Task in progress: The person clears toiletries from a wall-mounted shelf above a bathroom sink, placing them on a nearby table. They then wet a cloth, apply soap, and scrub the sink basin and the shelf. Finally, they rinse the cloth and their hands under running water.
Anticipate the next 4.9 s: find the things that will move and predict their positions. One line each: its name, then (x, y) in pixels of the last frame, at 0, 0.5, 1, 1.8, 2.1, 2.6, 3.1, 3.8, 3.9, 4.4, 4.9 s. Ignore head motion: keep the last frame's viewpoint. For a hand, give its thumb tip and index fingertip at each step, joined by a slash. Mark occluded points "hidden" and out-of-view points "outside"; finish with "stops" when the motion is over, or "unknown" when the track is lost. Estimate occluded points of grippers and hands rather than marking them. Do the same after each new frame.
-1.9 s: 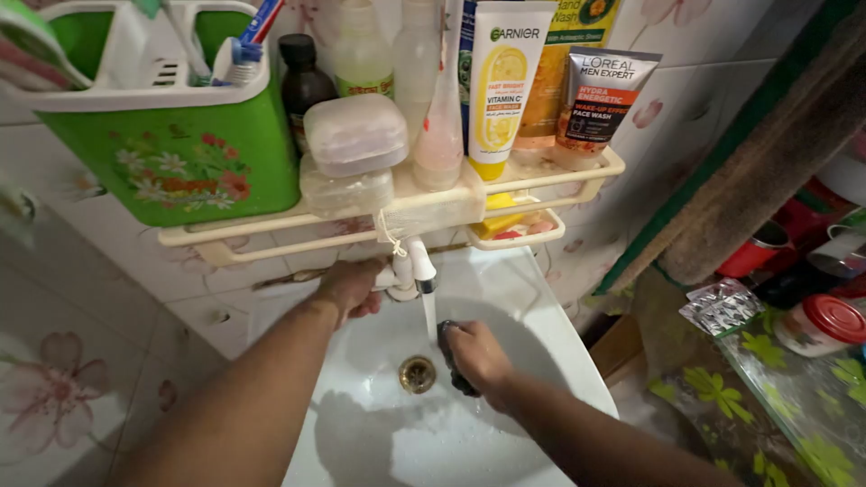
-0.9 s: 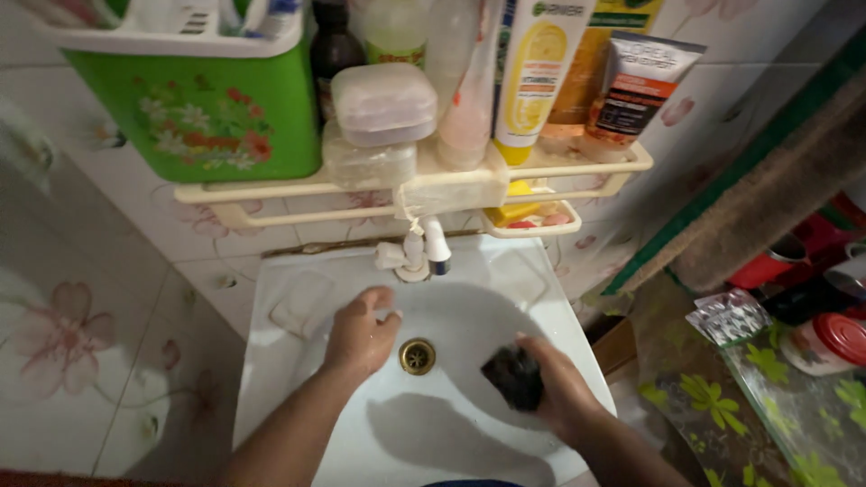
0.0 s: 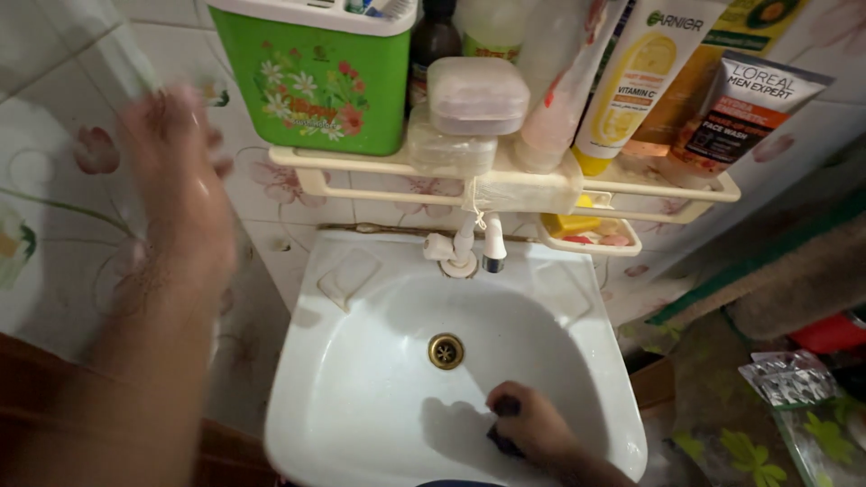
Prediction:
dark cloth: (505, 426) (519, 420) (519, 425) (494, 396) (484, 417) outside outside outside outside (738, 474) (526, 226)
green toothbrush holder with brushes and toothpaste: (318, 70) (308, 77) (231, 83) (334, 292) (400, 323) (541, 368) outside outside outside stops
stacked plastic soap boxes: (471, 108) (471, 108) (471, 108) (471, 108) (471, 108) (471, 108) (471, 108) (471, 108) (471, 108) (471, 108) (485, 92)
left hand: (183, 100)/(177, 99) (309, 92)/(296, 0) (233, 111)/(210, 41) (308, 357)/(318, 272) (370, 376)/(386, 265) (504, 428)/(519, 311) outside outside outside (585, 241)/(572, 230) (458, 11)/(431, 34)
right hand: (502, 424)/(493, 407) (514, 410)/(510, 394) (514, 385)/(510, 394) (487, 369)/(483, 343) (471, 388)/(488, 314) (561, 478)/(587, 440) outside outside outside (734, 410)/(722, 409) (501, 165)/(569, 61)

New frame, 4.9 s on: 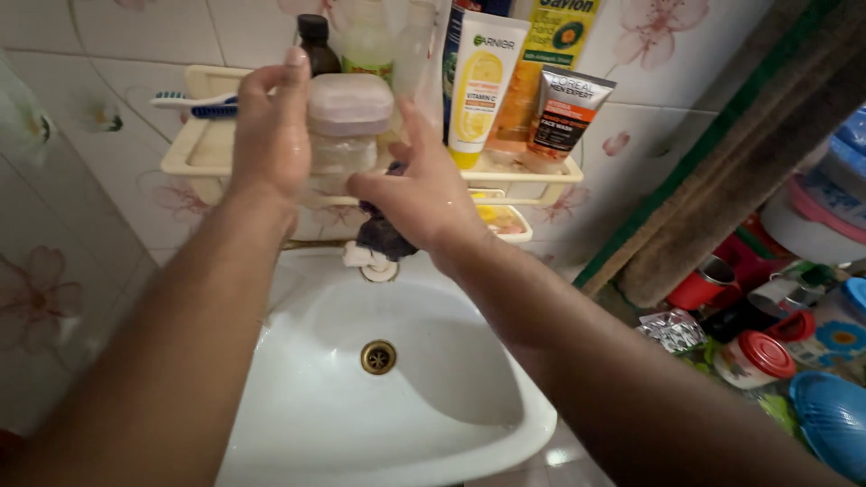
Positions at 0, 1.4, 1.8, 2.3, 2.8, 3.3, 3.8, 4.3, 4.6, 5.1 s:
dark cloth: (386, 230) outside outside outside (633, 476) (445, 168) (437, 174) (526, 181) (751, 349) outside
stacked plastic soap boxes: (348, 119) (840, 460) outside outside stops
long clear pinkish packet: (426, 74) hidden hidden hidden hidden (394, 46) (417, 33) (512, 56) (827, 170) outside
white and yellow Garnier tube: (480, 88) hidden hidden hidden hidden (458, 50) (469, 54) (588, 80) outside outside
left hand: (297, 60)/(289, 74) (845, 461)/(816, 396) outside outside (555, 372)/(559, 372) (420, 84)/(376, 50) (427, 71)/(397, 42) (519, 70)/(496, 38) (792, 234)/(782, 199) outside
right hand: (351, 182)/(401, 94) outside outside outside (646, 436)/(646, 436) (424, 100)/(446, 75) (431, 90)/(447, 82) (527, 103)/(545, 81) (788, 269)/(817, 247) outside

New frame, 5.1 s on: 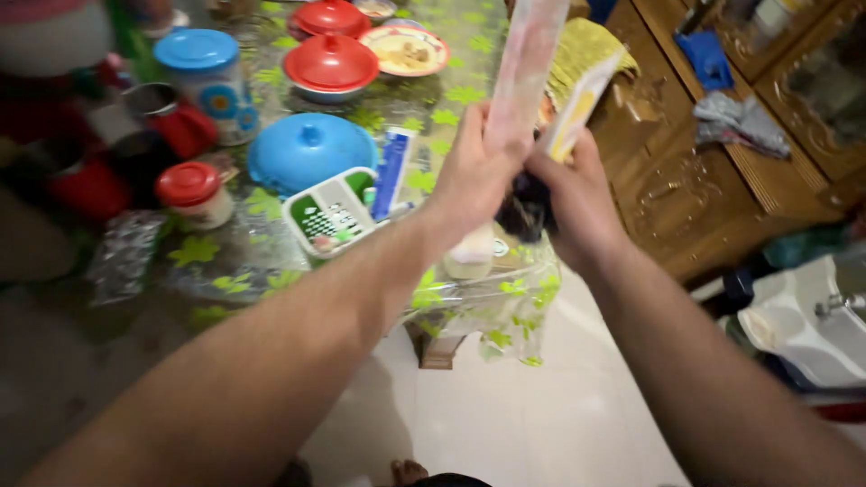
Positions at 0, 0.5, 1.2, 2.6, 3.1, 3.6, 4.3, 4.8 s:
dark cloth: (525, 210) (557, 222) (577, 211) hidden hidden outside (301, 224) (650, 213)
long clear pinkish packet: (525, 70) (462, 134) (459, 200) stops
white and yellow Garnier tube: (579, 108) (550, 154) (547, 174) hidden hidden hidden (502, 217) (502, 217)
Savlon hand wash bottle: hidden hidden hidden hidden hidden hidden outside (718, 52)
L'Oreal face wash tube: hidden hidden hidden hidden hidden hidden (234, 88) (631, 144)
left hand: (525, 139)/(511, 109) (486, 163)/(474, 146) (550, 223)/(537, 196) unknown
right hand: (528, 153)/(541, 132) (533, 192)/(538, 178) (571, 175)/(572, 171) unknown

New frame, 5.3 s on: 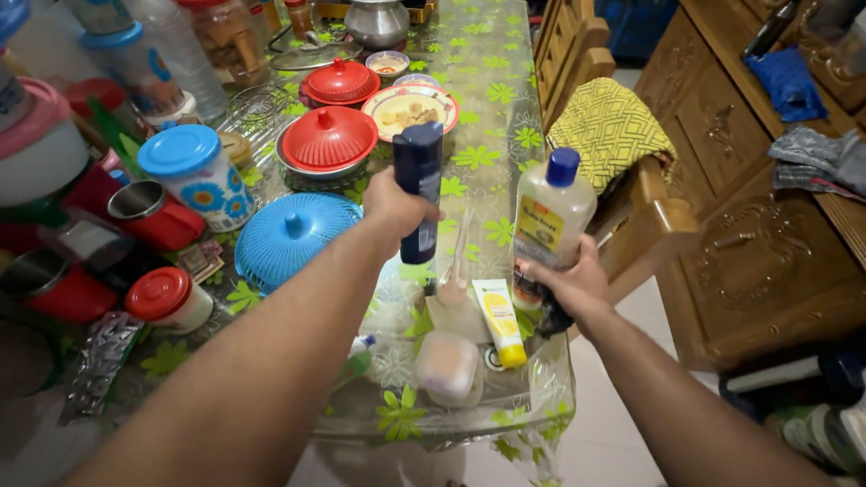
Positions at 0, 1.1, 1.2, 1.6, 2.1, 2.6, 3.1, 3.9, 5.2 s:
dark cloth: (553, 315) (546, 330) (519, 342) outside hidden hidden hidden outside (276, 394)
dark blue bottle: (418, 189) (402, 223) stops
Savlon hand wash bottle: (548, 223) (517, 201) stops
L'Oreal face wash tube: (530, 271) (494, 266) stops
brown medicine bottle: hidden hidden hidden hidden hidden hidden hidden outside (242, 318)
bottle with green label: hidden hidden hidden hidden hidden hidden hidden outside (235, 309)
translucent white bottle: hidden hidden hidden hidden hidden hidden hidden outside (289, 315)
left hand: (442, 217)/(424, 186) (370, 164)/(329, 137) (304, 189)/(265, 165) unknown
right hand: (525, 266)/(565, 239) (557, 276)/(592, 262) (522, 286)/(543, 277) outside unknown

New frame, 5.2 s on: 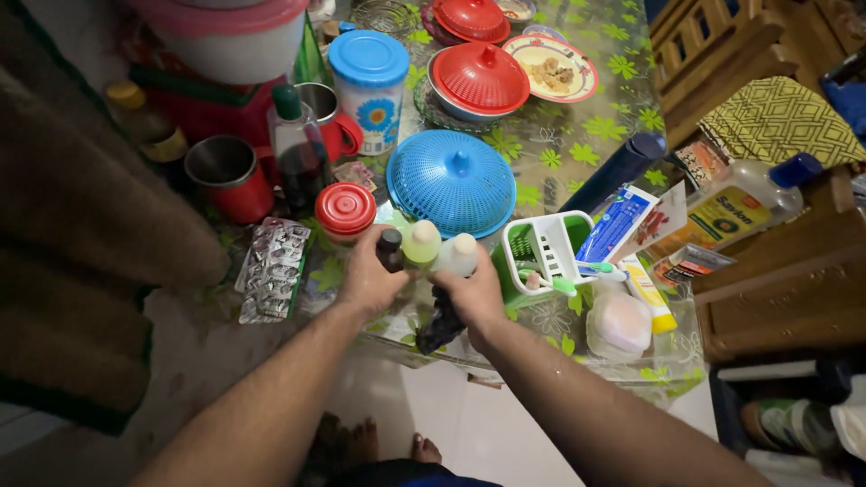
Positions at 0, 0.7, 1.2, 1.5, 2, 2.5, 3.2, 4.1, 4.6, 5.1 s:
dark cloth: (440, 322) (456, 362) (461, 363) (451, 375) outside hidden hidden outside outside outside
brown medicine bottle: (390, 250) (396, 252) (402, 243) (338, 309) stops
bottle with green label: (421, 245) (416, 208) stops
translucent white bottle: (457, 258) (398, 287) stops
bunch of toothbrushes and blue razor: hidden hidden hidden hidden hidden hidden hidden outside (461, 428) outside
left hand: (421, 271)/(398, 234) (418, 275)/(380, 237) (408, 270)/(370, 244) (412, 251)/(373, 229) outside unknown
right hand: (432, 276)/(448, 251) (450, 315)/(476, 288) (447, 321)/(463, 298) (436, 331)/(447, 311) outside unknown

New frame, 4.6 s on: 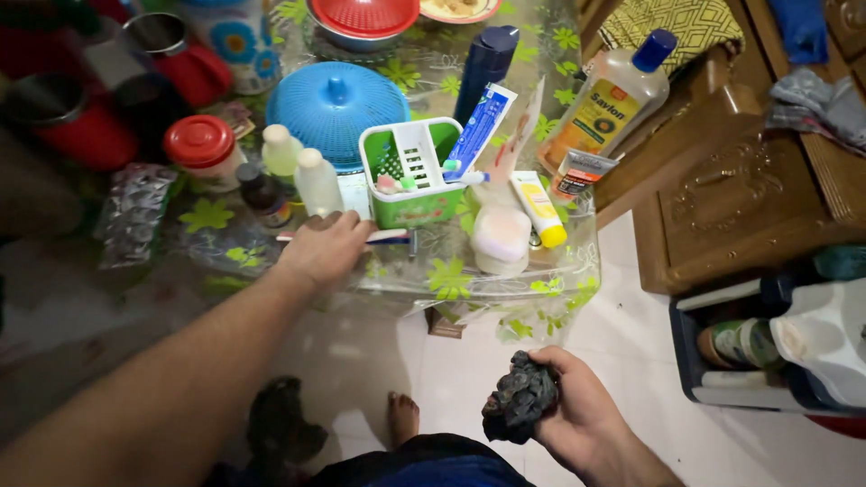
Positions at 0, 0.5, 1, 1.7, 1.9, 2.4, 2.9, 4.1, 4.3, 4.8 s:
dark cloth: (520, 396) (444, 367) outside outside outside outside outside outside outside outside
bunch of toothbrushes and blue razor: (372, 237) outside stops
left hand: (365, 256)/(366, 235) (353, 277)/(343, 234) outside outside outside outside outside outside outside outside
right hand: (535, 355)/(520, 365) (468, 332)/(450, 320) outside outside outside outside outside outside outside outside

